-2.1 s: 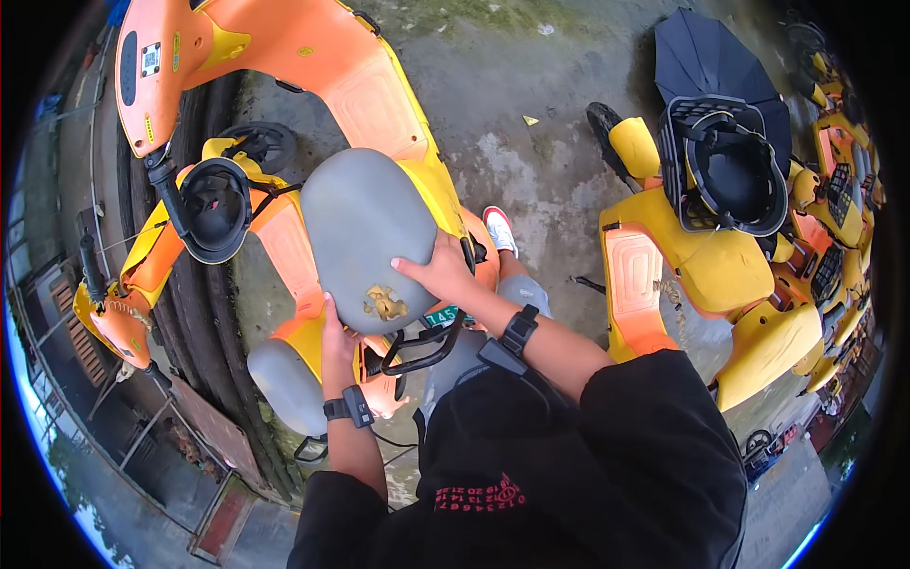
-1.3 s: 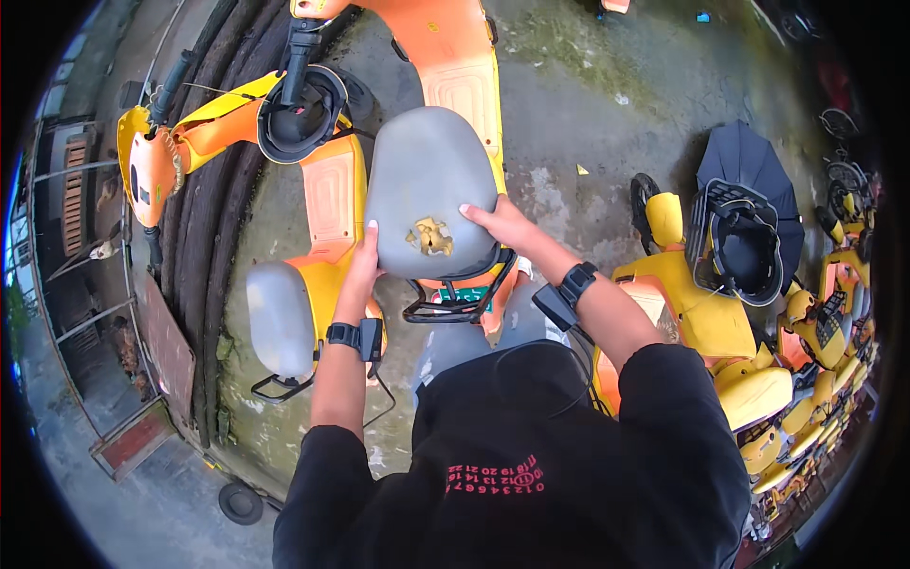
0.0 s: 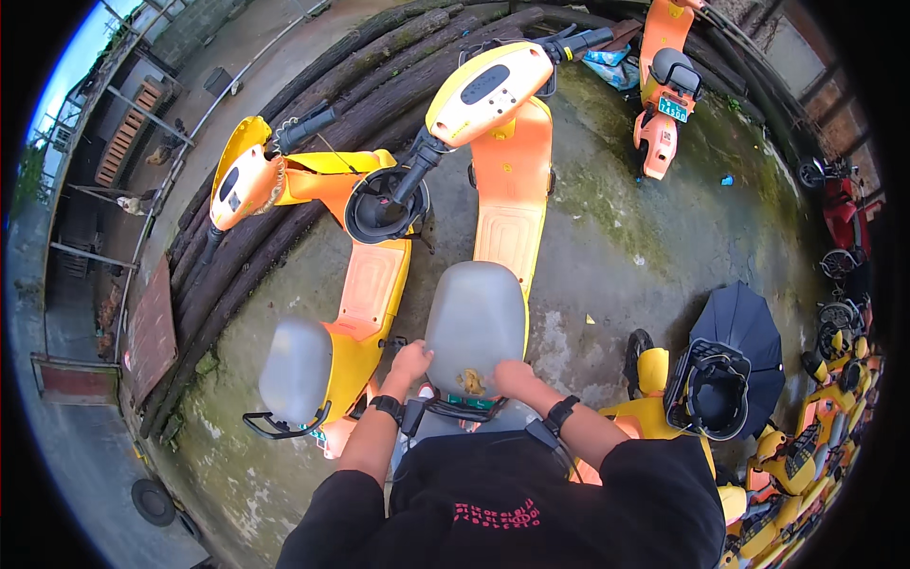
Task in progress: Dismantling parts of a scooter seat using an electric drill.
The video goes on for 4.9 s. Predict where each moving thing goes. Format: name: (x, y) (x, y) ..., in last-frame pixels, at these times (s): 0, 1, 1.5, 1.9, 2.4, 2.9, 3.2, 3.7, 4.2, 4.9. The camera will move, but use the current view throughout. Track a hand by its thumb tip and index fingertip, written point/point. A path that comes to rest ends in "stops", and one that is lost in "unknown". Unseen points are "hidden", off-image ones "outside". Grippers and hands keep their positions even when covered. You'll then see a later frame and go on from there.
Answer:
yellow and orange scooter with torn gray seat: (505, 242) (483, 244) (504, 285) (504, 339) (498, 444) (466, 461) (447, 479) (467, 479) (503, 461) (515, 456)
yellow helmet with black lining: hidden (538, 389) (538, 389) (538, 389) (538, 389) (538, 389) (538, 389) (538, 389) (585, 310) (674, 253)
left hand: (431, 351)/(422, 345) (444, 170)/(450, 150) (458, 158)/(469, 135) (460, 233)/(470, 210) (441, 316)/(451, 293) (438, 424)/(441, 408) (439, 463)/(445, 447) (421, 500)/(432, 482) (537, 329)/(553, 324) (635, 277)/(650, 257)
right hand: (487, 380)/(500, 379) (457, 418)/(476, 425) (478, 441)/(489, 453) (469, 484)/(478, 493) (446, 529)/(452, 536) (426, 555)/(435, 559) (478, 524)/(495, 518) (474, 475)/(531, 489) (465, 490)/(518, 503) (472, 485)/(521, 503)

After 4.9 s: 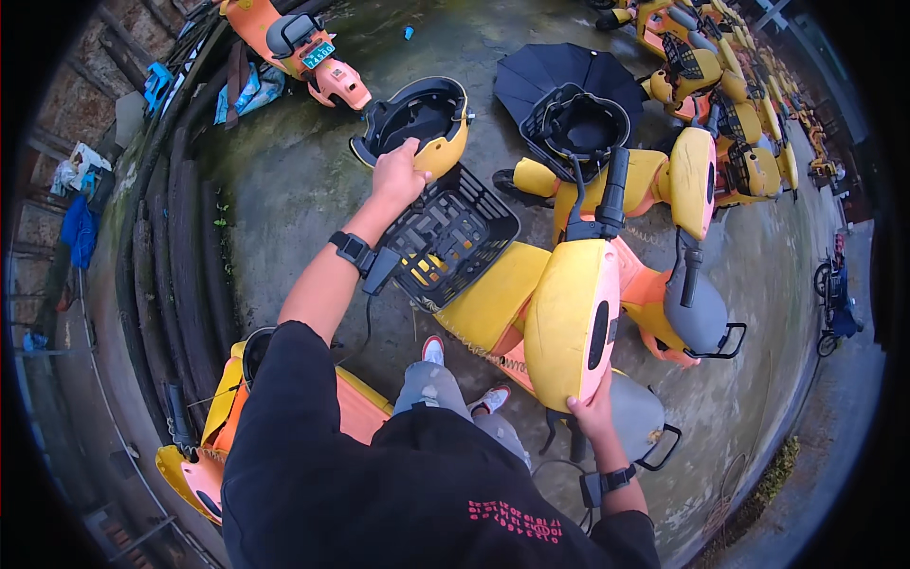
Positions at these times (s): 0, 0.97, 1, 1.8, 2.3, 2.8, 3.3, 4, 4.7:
yellow and orange scooter with torn gray seat: (555, 349) (549, 343) (551, 346) (548, 340) (550, 350) (553, 353) (593, 389) (598, 383) (596, 401)
yellow helmet with black lining: (415, 128) (317, 88) (318, 88) (297, 85) (312, 116) (413, 170) (453, 232) (472, 282) (472, 282)
left hand: (427, 172)/(415, 151) (291, 100)/(295, 92) (291, 99)/(295, 92) (273, 95)/(275, 89) (291, 116)/(286, 110) (399, 225)/(394, 200) (440, 277)/(440, 262) (550, 432)/(555, 399) (516, 429)/(509, 406)
right hand: (567, 399)/(606, 355) (561, 412)/(603, 365) (562, 413)/(602, 365) (561, 412)/(603, 366) (558, 411)/(603, 365) (558, 405)/(602, 360) (550, 403)/(591, 357) (612, 397)/(617, 374) (663, 429)/(665, 428)

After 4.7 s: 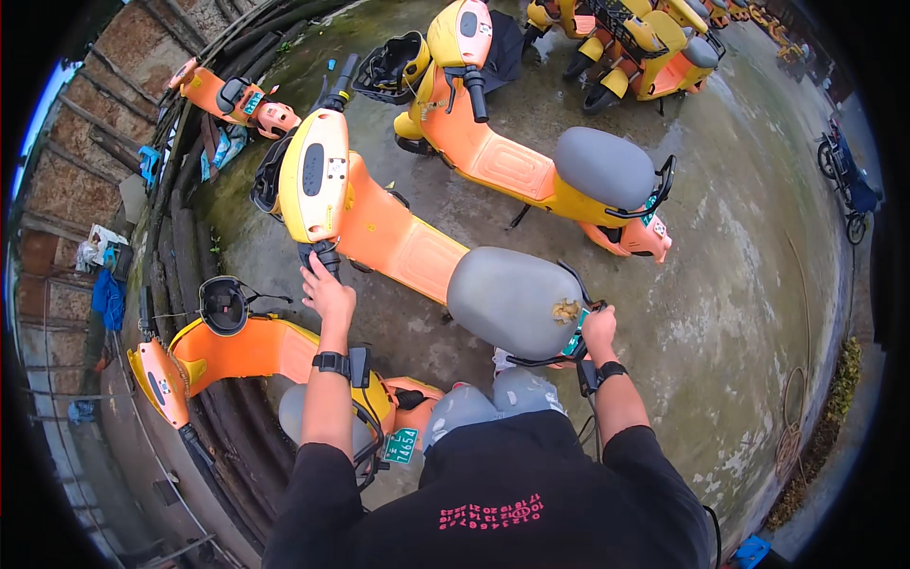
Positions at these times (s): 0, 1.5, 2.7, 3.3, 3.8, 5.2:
yellow and orange scooter with torn gray seat: (427, 259) (578, 339) (717, 436) (754, 464) (759, 485) (806, 361)
left hand: (338, 291)/(308, 256) (458, 382)/(455, 335) (695, 464)/(710, 445) (743, 477)/(762, 460) (752, 507)/(776, 485) (815, 268)/(824, 261)
right hand: (596, 311)/(604, 312) (697, 387)/(700, 385) (754, 465)/(756, 462) (763, 495)/(763, 494) (757, 522)/(747, 527) (780, 462)/(767, 471)

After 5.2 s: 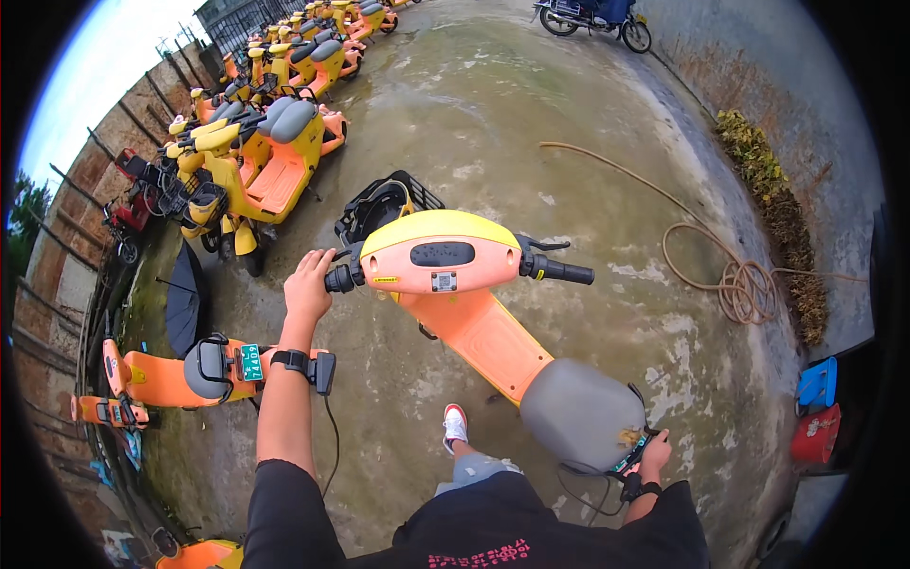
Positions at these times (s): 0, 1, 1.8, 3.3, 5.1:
yellow and orange scooter with torn gray seat: (498, 349) (443, 160) (455, 81) (537, 34) (621, 40)
left hand: (320, 283)/(332, 250) (359, 93)/(371, 79) (412, 31)/(424, 24) (528, 5)/(536, 3) (622, 20)/(631, 19)
right hand: (668, 425)/(657, 444) (558, 261)/(549, 282) (513, 153)/(504, 170) (536, 71)/(526, 80) (607, 56)/(599, 59)

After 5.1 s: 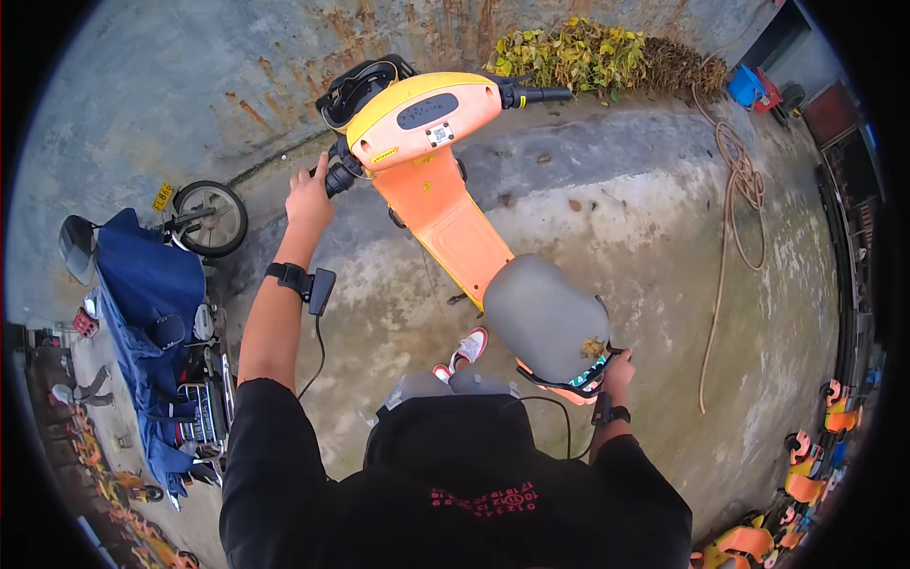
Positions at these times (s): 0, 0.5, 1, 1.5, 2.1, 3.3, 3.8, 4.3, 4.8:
yellow and orange scooter with torn gray seat: (469, 249) (451, 232) (427, 245) (445, 254) (259, 366) stops
left hand: (321, 201)/(324, 154) (337, 244)/(320, 196) (343, 277)/(314, 235) (396, 352)/(394, 321) (417, 534)/(420, 534) outside (235, 565)/(238, 563) (191, 529)/(195, 528) (156, 487)/(158, 486)
right hand: (630, 347)/(614, 363) (614, 339)/(595, 360) (605, 356)/(592, 376) (605, 345)/(592, 359) (508, 330)/(517, 330) (215, 503)/(220, 499) (225, 494)/(228, 493) (196, 479)/(197, 479) (123, 417)/(126, 414)

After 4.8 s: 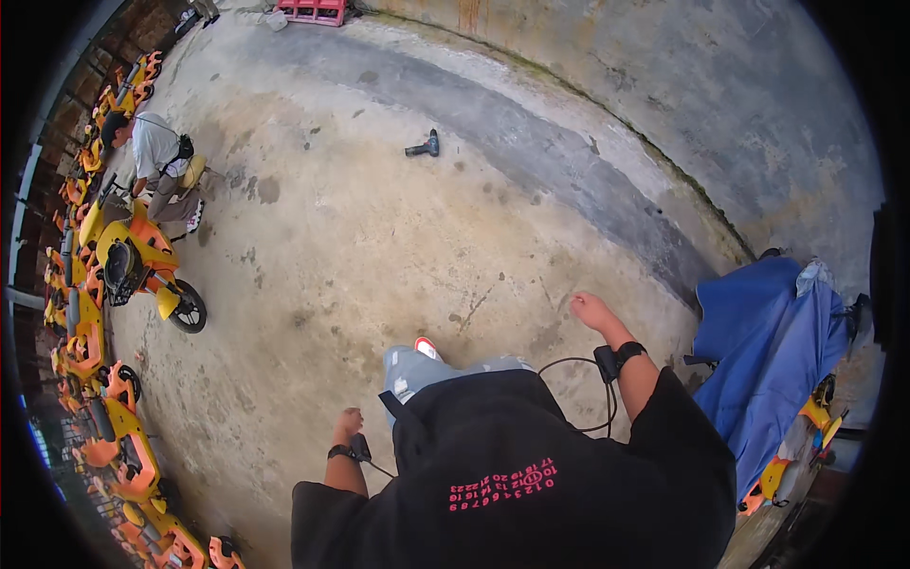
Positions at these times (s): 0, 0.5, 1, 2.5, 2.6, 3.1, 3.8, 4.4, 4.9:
blue cordless drill: (425, 145) (425, 145) (425, 145) (501, 124) (503, 196) (495, 416) outside outside outside
small metal drill bit: hidden hidden (466, 152) hidden hidden hidden outside outside outside
left hand: (358, 412)/(364, 411) (369, 204)/(372, 205) (416, 163)/(417, 159) (455, 126)/(471, 148) (457, 178)/(467, 201) (472, 395)/(469, 400) outside outside outside
right hand: (572, 300)/(572, 297) (488, 173)/(489, 180) (469, 157)/(477, 160) (456, 165)/(454, 166) (454, 202)/(454, 204) (464, 395)/(467, 399) outside outside outside

